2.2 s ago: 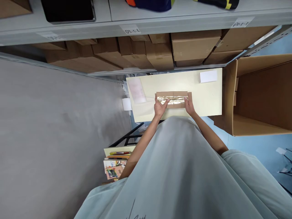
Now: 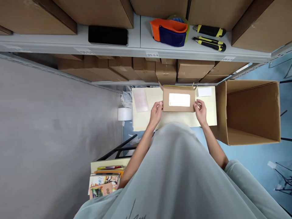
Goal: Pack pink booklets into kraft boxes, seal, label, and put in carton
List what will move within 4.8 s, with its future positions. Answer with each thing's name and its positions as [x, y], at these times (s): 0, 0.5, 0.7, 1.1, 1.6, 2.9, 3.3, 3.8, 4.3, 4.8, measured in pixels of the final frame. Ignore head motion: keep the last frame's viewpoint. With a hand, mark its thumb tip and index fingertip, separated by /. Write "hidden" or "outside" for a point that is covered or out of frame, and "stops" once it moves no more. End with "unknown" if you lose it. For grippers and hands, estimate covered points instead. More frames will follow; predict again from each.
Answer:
small kraft cardboard box: [179, 99] [175, 108] [175, 108] [179, 105] [177, 107] stops
pink booklet in translucent sleeve: [141, 100] [141, 100] [141, 100] [141, 100] [141, 100] [141, 100] [141, 100] [139, 100] [138, 100] [150, 103]
left hand: [160, 101]/[164, 103] [158, 102]/[161, 107] [162, 97]/[164, 103] [157, 103]/[158, 107] [159, 112]/[156, 110] [169, 116]/[170, 114] [163, 114]/[164, 109] [135, 103]/[134, 100] [133, 100]/[133, 102] [141, 103]/[148, 105]
right hand: [195, 104]/[196, 100] [187, 104]/[189, 103] unknown

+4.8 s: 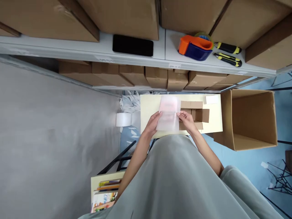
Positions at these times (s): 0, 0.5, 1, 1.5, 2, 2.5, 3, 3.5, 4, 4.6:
pink booklet in translucent sleeve: [168, 112] [196, 116] [202, 118] [198, 116] [193, 115] [191, 117] [197, 115] stops
left hand: [163, 112]/[166, 113] [193, 118]/[190, 116] [196, 118]/[200, 115] [191, 116]/[193, 116] [187, 114]/[187, 113] [183, 114]/[185, 116] [174, 115]/[171, 110] [188, 129]/[186, 118] [183, 124]/[184, 115] [182, 115]/[179, 100]
right hand: [177, 113]/[177, 115] [204, 119]/[199, 118] [203, 117]/[199, 118] [199, 115]/[196, 113] [196, 113]/[193, 114] [194, 115]/[191, 115] [210, 115]/[207, 111] [199, 127]/[198, 118] [202, 123]/[199, 116] [199, 116]/[205, 102]

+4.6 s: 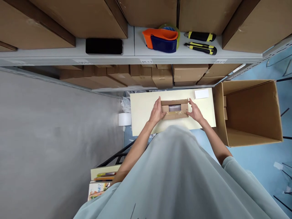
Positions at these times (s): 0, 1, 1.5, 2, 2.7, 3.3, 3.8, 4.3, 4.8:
small kraft cardboard box: [175, 109] [174, 108] [168, 110] stops
orange and blue tape dispenser: [161, 40] [161, 40] [161, 40] [161, 40] [161, 40] [162, 44] [169, 107] [167, 115] [166, 119]
left hand: [166, 111]/[160, 96] [161, 109]/[162, 108] [157, 112]/[157, 111] [156, 113]/[157, 112] [157, 57]/[159, 51] [153, 63]/[153, 53] [154, 108]/[154, 103] [151, 115]/[157, 115] [151, 118]/[153, 118]
right hand: [184, 111]/[189, 97] [186, 108]/[185, 106] [179, 109]/[178, 106] [179, 110]/[177, 107] [162, 52]/[161, 40] [160, 53]/[163, 44] [167, 115]/[170, 109] [168, 124]/[171, 118] [166, 128]/[170, 122]

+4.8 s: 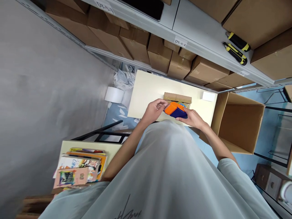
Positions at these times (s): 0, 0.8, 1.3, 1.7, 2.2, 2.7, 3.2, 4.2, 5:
small kraft cardboard box: [177, 102] [177, 102] [177, 102] [177, 102] [177, 102] [176, 102] [175, 104] [172, 102] [181, 102]
orange and blue tape dispenser: [177, 110] [181, 103] [181, 103] [178, 101] [177, 102] [178, 103] [188, 104] [198, 105] [211, 62]
left hand: [168, 104]/[167, 105] [160, 99]/[160, 100] [159, 100]/[159, 101] [160, 99]/[159, 101] [163, 99]/[162, 100] [173, 112]/[166, 94] [169, 109]/[165, 97] [172, 109]/[163, 96] [196, 83]/[210, 65]
right hand: [176, 119]/[179, 114] [178, 109]/[186, 110] [178, 108]/[186, 109] [175, 107]/[179, 105] [175, 107]/[177, 105] [173, 109]/[175, 106] [183, 110]/[188, 109] [195, 109]/[194, 107] [206, 74]/[204, 68]

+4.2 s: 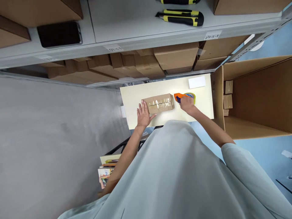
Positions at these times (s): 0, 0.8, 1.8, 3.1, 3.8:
small kraft cardboard box: [158, 104] [148, 107] [148, 107] [156, 106] [167, 102]
orange and blue tape dispenser: [185, 98] [145, 49] [116, 10] stops
left hand: [157, 112]/[144, 102] [143, 85]/[136, 58] [132, 84]/[118, 67] [144, 101]/[149, 102] [155, 110]/[155, 104]
right hand: [180, 105]/[181, 102] [149, 68]/[148, 60] [147, 75]/[146, 58] unknown

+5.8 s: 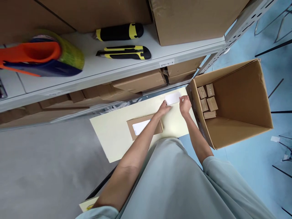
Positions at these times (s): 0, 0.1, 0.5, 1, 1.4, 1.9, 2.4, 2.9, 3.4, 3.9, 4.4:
white adhesive label with backing: [172, 98] [172, 98] [166, 101] [160, 103] [160, 105] [148, 128] [122, 157] [88, 170] [76, 187] [81, 190] [86, 192]
right hand: [182, 97]/[180, 99] [181, 97]/[179, 98] [168, 106]/[167, 104] [170, 103]/[166, 96] [170, 103]/[167, 96] [164, 105]/[166, 103] [130, 159]/[144, 153] [95, 183]/[116, 171] [79, 200]/[100, 181] [88, 202]/[104, 184] [96, 196]/[104, 190]

